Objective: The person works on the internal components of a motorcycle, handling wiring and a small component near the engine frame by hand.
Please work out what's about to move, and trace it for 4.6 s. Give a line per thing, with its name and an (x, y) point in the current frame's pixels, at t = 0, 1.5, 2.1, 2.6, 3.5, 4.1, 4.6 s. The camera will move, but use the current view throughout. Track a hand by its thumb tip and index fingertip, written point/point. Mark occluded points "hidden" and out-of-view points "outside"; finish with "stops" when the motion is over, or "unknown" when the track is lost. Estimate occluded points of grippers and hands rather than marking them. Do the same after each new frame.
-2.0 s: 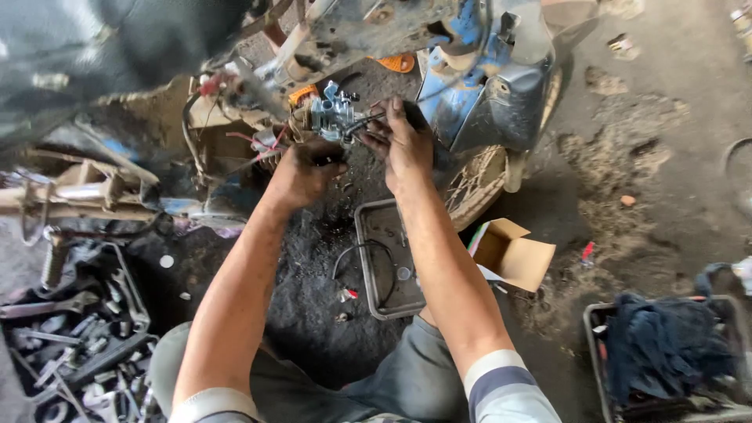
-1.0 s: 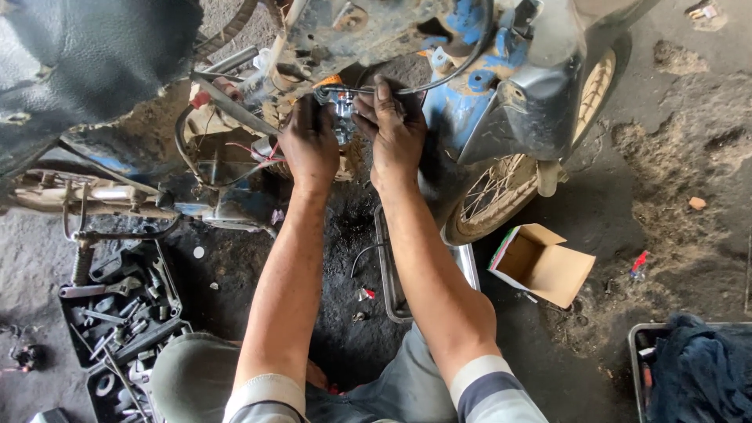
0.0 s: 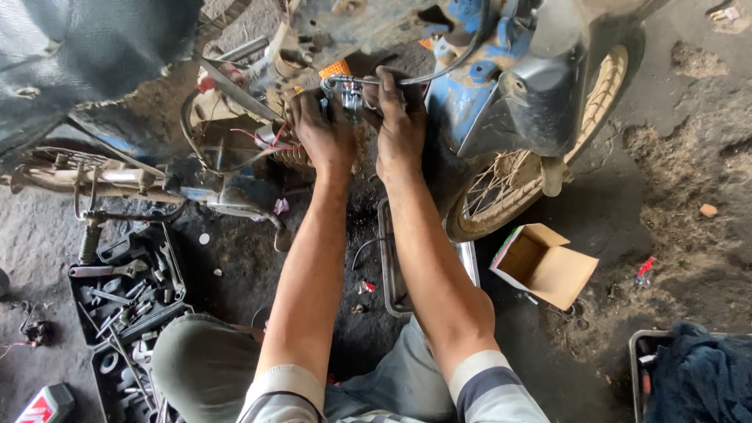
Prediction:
left hand: (335, 89)/(327, 99) (338, 99)/(329, 92) (343, 97)/(320, 89) (333, 105)/(321, 92) (330, 99)/(324, 101) (333, 100)/(327, 91) (335, 108)/(317, 95)
right hand: (384, 81)/(381, 70) (383, 85)/(375, 78) (382, 87)/(376, 79) (378, 89)/(371, 80) (379, 86)/(371, 78) (381, 88)/(373, 81) (376, 93)/(368, 88)

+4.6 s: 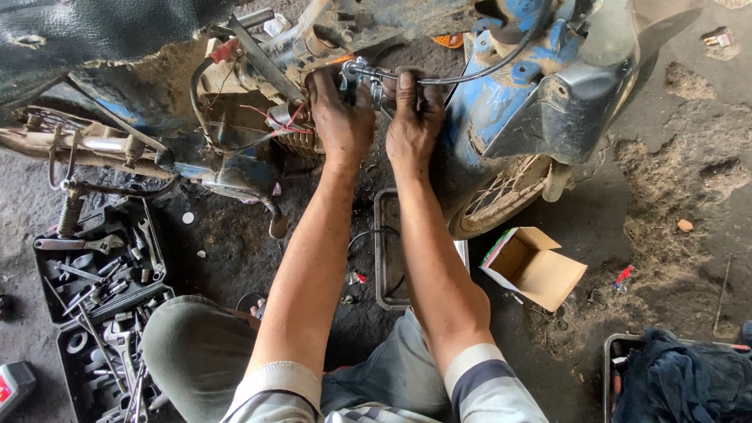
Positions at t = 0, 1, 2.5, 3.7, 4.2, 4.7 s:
black throttle cable: (499, 65) (492, 67) (470, 48) outside (365, 28) (387, 36)
left hand: (358, 88)/(341, 72) (351, 88)/(343, 77) (356, 85)/(344, 88) (361, 79)/(333, 70) (363, 92)/(346, 82) (367, 87)/(348, 85)
right hand: (407, 77)/(399, 71) (399, 79)/(393, 74) (371, 58)/(373, 61) (390, 36)/(391, 38) (359, 78)/(367, 66) (354, 69)/(354, 66)

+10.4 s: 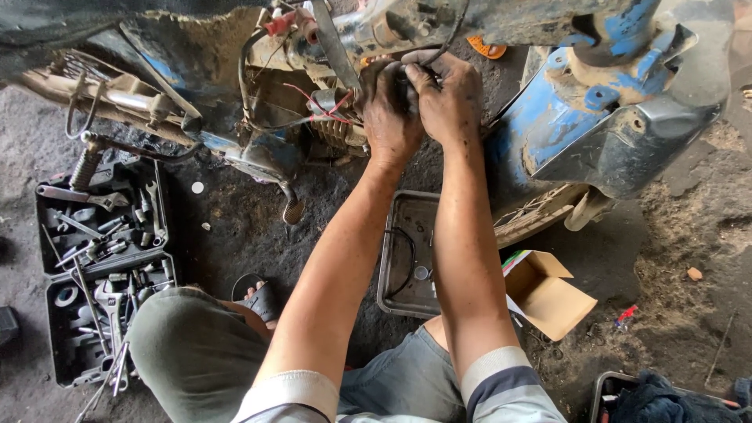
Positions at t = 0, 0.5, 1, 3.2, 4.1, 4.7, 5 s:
silver carburetor: (402, 82) (404, 83) (403, 87) (418, 103) (420, 59) (413, 90) (403, 80)
black throttle cable: (455, 29) (451, 36) (443, 42) hidden hidden (390, 41) (352, 35)
right hand: (408, 65)/(403, 61) (410, 65)/(403, 60) (406, 69)/(401, 61) (414, 65)/(425, 82) (405, 84)/(433, 55) (402, 75)/(417, 67) (369, 80)/(408, 58)

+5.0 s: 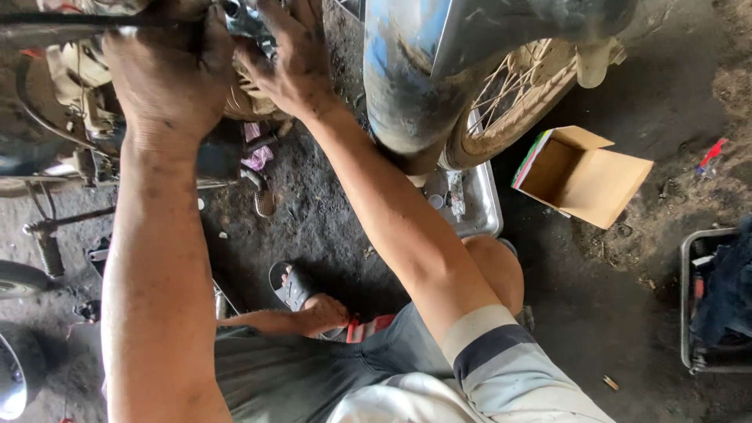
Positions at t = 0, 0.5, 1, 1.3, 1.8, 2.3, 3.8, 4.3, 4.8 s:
black throttle cable: (106, 20) (134, 19) (152, 15) (81, 3) (4, 6) outside (1, 1) outside outside
left hand: (209, 15)/(213, 30) (219, 11)/(221, 32) (216, 15)/(222, 32) (214, 15)/(221, 21) (212, 22)/(221, 29) (215, 17)/(224, 24) (218, 15)/(221, 31) (214, 14)/(223, 26) (225, 8)/(226, 32)
right hand: (233, 40)/outside (250, 35)/outside (230, 27)/outside (238, 27)/outside (239, 26)/outside (236, 26)/outside (218, 16)/(245, 3) (225, 23)/outside (247, 26)/outside

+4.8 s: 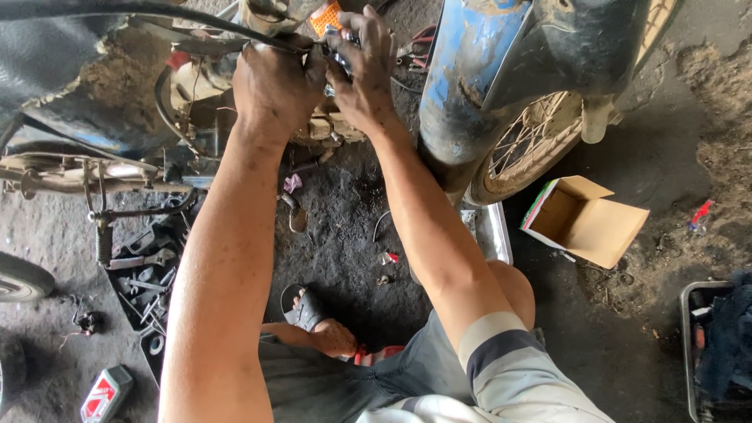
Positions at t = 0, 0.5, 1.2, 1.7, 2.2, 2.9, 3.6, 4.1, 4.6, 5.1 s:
silver carburetor: (336, 52) (339, 50) (333, 53) (333, 57) (343, 64) (322, 71) (370, 40) (344, 40) (343, 43) (334, 44)
black throttle cable: (176, 12) (170, 22) (165, 33) (159, 32) (242, 29) outside outside outside outside outside
left hand: (319, 45)/(311, 63) (320, 45)/(317, 54) (314, 53)/(314, 58) (313, 52)/(314, 60) (315, 57)/(312, 68) (364, 118)/(355, 111) (354, 72)/(309, 56) (345, 50)/(327, 47) (350, 50)/(324, 45) (343, 56)/(314, 48)
right hand: (324, 61)/(324, 36) (329, 60)/(331, 34) (320, 62)/(322, 43) (306, 53)/(332, 48) (326, 83)/(318, 36) (324, 23)/(347, 38) (414, 10)/(430, 6) (375, 13)/outside (367, 27)/(373, 21) (344, 34)/(362, 36)

